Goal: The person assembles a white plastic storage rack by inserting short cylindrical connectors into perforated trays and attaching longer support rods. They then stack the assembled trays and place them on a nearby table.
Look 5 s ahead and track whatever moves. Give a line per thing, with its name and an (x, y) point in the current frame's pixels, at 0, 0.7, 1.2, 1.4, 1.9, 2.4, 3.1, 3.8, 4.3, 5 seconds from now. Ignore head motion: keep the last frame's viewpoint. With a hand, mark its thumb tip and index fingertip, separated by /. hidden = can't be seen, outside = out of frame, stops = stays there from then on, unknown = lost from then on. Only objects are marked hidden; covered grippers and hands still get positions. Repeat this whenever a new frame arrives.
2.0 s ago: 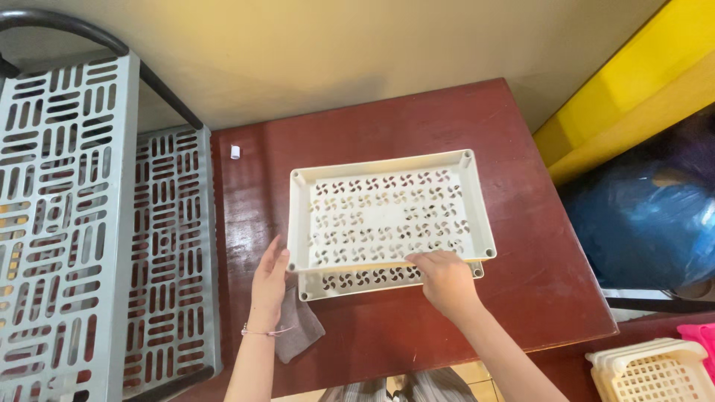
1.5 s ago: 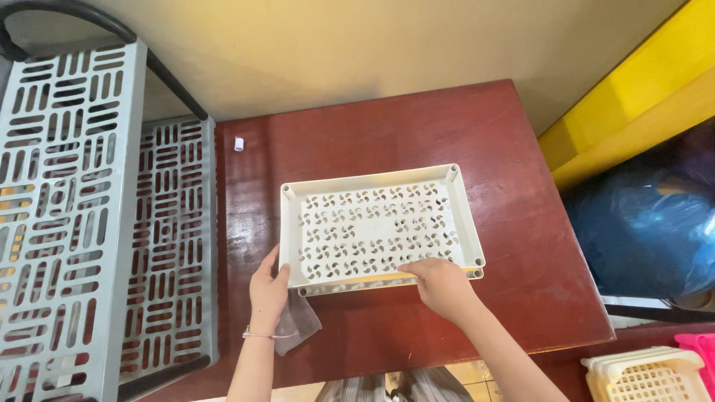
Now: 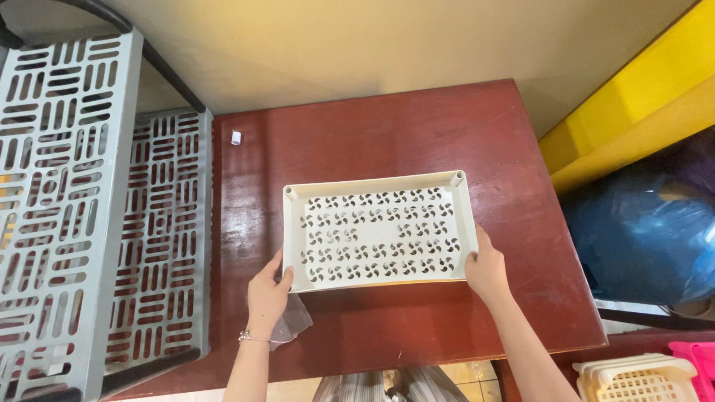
white perforated plastic tray: (378, 232) (378, 233) (379, 232) (382, 233) (381, 238) (382, 238) (380, 236) (391, 242) (451, 269) (582, 357)
left hand: (291, 270)/(283, 245) (286, 271)/(285, 241) (290, 271)/(277, 238) (290, 271)/(280, 242) (295, 202)/(287, 190) (289, 198)/(283, 193) (291, 228)/(297, 228) (308, 236)/(315, 228) (376, 233)/(380, 225) (519, 285)/(518, 273)
right hand: (475, 255)/(474, 223) (473, 255)/(471, 223) (474, 257)/(469, 227) (473, 259)/(464, 233) (458, 215)/(467, 188) (463, 217)/(469, 193) (472, 255)/(468, 232) (475, 282)/(472, 262) (528, 351)/(527, 322) outside

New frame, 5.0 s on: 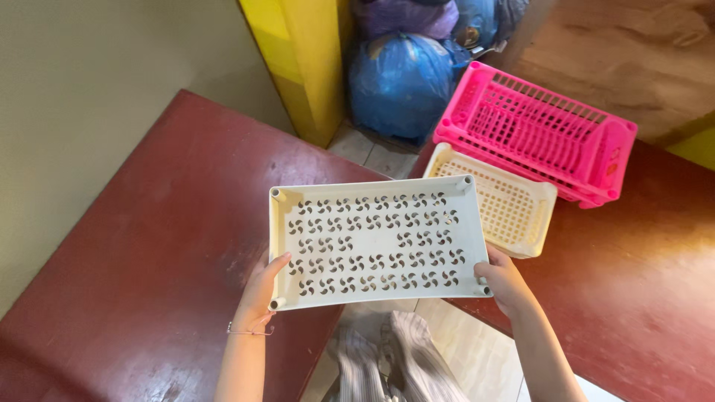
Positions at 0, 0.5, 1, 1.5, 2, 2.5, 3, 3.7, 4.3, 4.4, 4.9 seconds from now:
white perforated plastic tray: (378, 242) (443, 228) (467, 215) (485, 206) (555, 224) (622, 245) (628, 261) (591, 253) (579, 243) (581, 243) (599, 250)
left hand: (288, 255)/(291, 241) (371, 220)/(372, 210) (401, 188)/(404, 180) (427, 165)/(429, 158) (516, 178)/(513, 166) (603, 204)/(597, 187) (626, 224)/(611, 203) (590, 220)/(572, 197) (561, 219)/(549, 186) (555, 220)/(548, 187) (560, 233)/(556, 197)
right hand: (477, 273)/(465, 246) (553, 274)/(541, 248) (579, 273)/(571, 247) (588, 267)/(582, 243) (670, 296)/(658, 270) outside outside (712, 316)/(698, 287) (701, 307)/(687, 278) (702, 305)/(689, 276) outside

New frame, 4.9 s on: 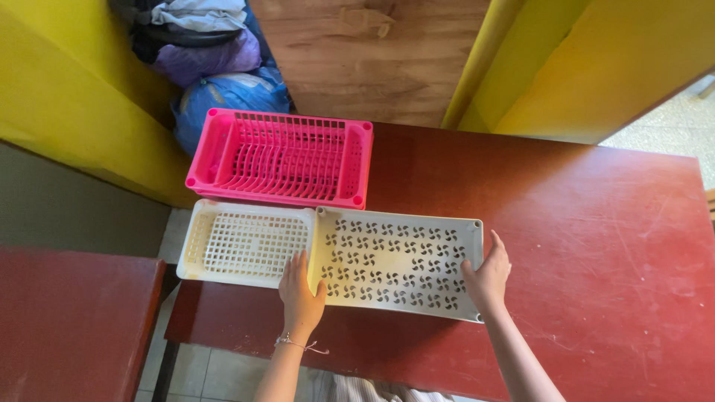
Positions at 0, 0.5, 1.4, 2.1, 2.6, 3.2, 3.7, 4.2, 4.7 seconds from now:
left hand: (322, 281)/(303, 250) (267, 321)/(248, 301) outside outside outside outside outside outside outside
right hand: (466, 261)/(493, 230) (361, 272)/(355, 253) outside outside outside outside outside outside outside

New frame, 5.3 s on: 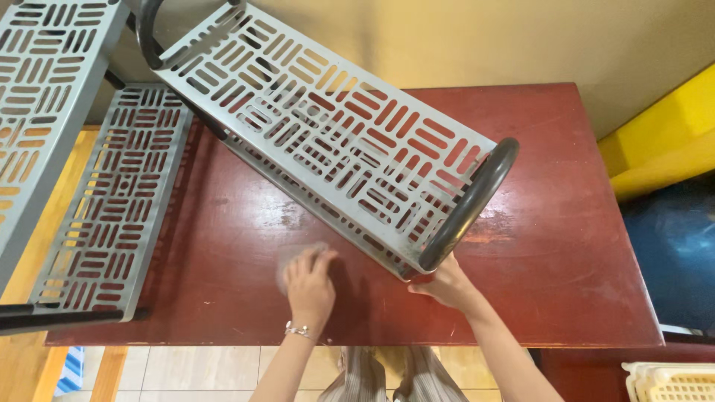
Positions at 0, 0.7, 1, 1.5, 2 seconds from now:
grey two-tier rack with black handles: (326, 140) (372, 138) (416, 147) (440, 154) (443, 162)
small grey cloth: (299, 266) (270, 263) stops
left hand: (323, 274)/(332, 256) (316, 246)/(285, 216) (279, 201)/(225, 182) (287, 208)/(277, 198) (257, 208)/(252, 194)
right hand: (415, 287)/(414, 251) (470, 264)/(474, 254) (534, 254)/(539, 246) (559, 238)/(568, 232) (584, 239)/(663, 233)

